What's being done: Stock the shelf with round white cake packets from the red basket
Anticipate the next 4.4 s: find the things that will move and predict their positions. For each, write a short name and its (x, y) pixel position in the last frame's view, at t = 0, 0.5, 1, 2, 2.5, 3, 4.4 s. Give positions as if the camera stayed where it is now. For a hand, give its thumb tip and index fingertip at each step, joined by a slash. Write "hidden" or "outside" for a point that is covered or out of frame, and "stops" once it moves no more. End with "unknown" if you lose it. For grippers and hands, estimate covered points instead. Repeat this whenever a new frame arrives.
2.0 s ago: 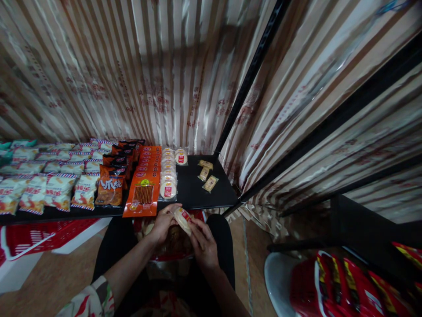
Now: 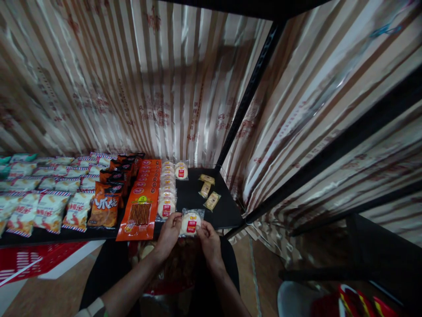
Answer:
round white cake packet: (191, 223) (191, 200) (188, 187) (184, 179) stops
left hand: (181, 219)/(183, 217) (185, 211)/(182, 198) (190, 195)/(186, 187) (189, 186)/(189, 180) (189, 185)/(188, 181) (190, 190)/(189, 181) (164, 219)/(162, 208)
right hand: (197, 226)/(197, 223) (197, 201)/(197, 199) (194, 187)/(193, 186) (190, 179)/(188, 178) (189, 179)/(187, 177) unknown

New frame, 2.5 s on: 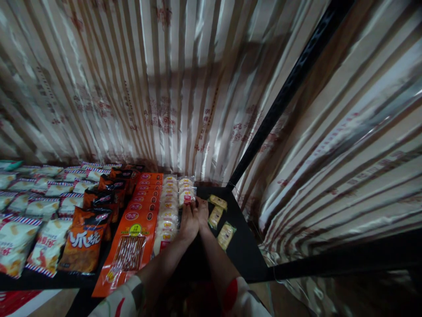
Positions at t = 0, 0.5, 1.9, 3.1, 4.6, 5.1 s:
round white cake packet: (164, 244) (164, 244) (164, 246) (193, 229) (189, 204) (188, 205)
left hand: (194, 212)/(193, 204) (195, 222)/(194, 207) (160, 266)/(158, 247) (194, 252)/(193, 233) (195, 216)/(191, 208) (197, 218)/(196, 208)

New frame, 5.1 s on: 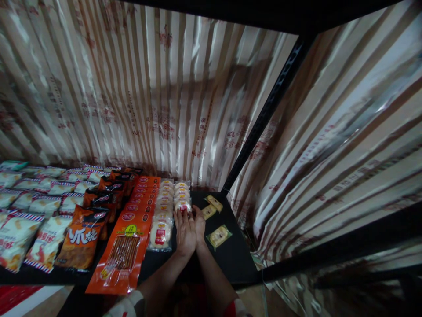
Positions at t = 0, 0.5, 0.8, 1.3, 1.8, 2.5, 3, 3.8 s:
round white cake packet: (161, 234) (161, 234) (161, 234) (161, 234) (159, 234) (162, 236) (180, 230) (184, 217)
left hand: (190, 221)/(190, 211) (189, 221)/(188, 212) (189, 223)/(188, 214) (189, 235)/(188, 226) (164, 248)/(161, 234) (161, 251)/(161, 239) (179, 247)/(180, 236) (186, 229)/(183, 220)
right hand: (192, 215)/(189, 209) (190, 216)/(187, 210) (192, 216)/(191, 208) (191, 230)/(190, 219) (176, 241)/(173, 231) (173, 244)/(173, 234) (190, 240)/(190, 229) (192, 223)/(193, 216)

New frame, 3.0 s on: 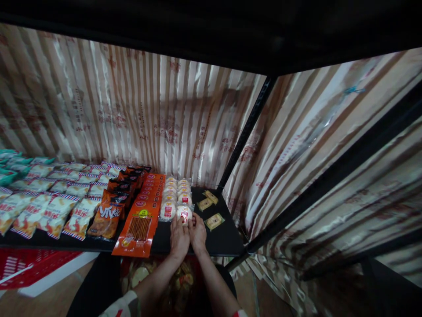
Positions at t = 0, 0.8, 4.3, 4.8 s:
round white cake packet: (184, 214) (186, 206) stops
left hand: (183, 225)/(183, 218) (188, 213)/(185, 208) unknown
right hand: (192, 221)/(192, 214) (193, 210)/(194, 205) (151, 285)/(148, 281) (158, 277)/(155, 274)

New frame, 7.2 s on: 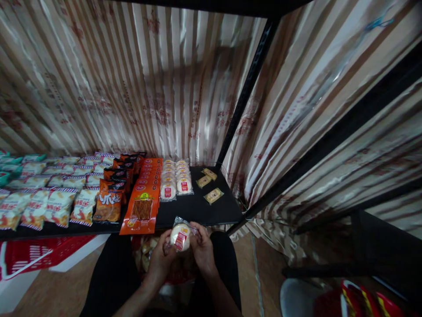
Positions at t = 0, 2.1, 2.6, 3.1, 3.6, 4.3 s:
round white cake packet: (180, 237) (197, 169) (197, 164) stops
left hand: (176, 245)/(174, 232) (193, 173)/(194, 168) (202, 174)/(199, 168) (199, 175)/(196, 169) (199, 175)/(197, 171) (205, 184)/(205, 179)
right hand: (191, 234)/(191, 225) (202, 166)/(202, 163) (202, 162)/(202, 160) (200, 163)/(200, 163) (200, 164)/(201, 162) (203, 177)/(207, 172)

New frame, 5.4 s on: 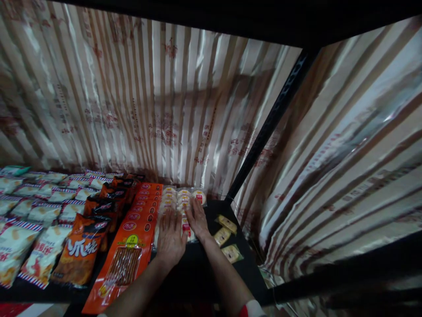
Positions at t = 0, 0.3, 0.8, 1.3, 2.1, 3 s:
right hand: (188, 209)/(192, 200) (183, 209)/(186, 200) (183, 204)/(186, 196) (183, 202)/(185, 196) (194, 200)/(197, 195) (194, 204)/(196, 198)

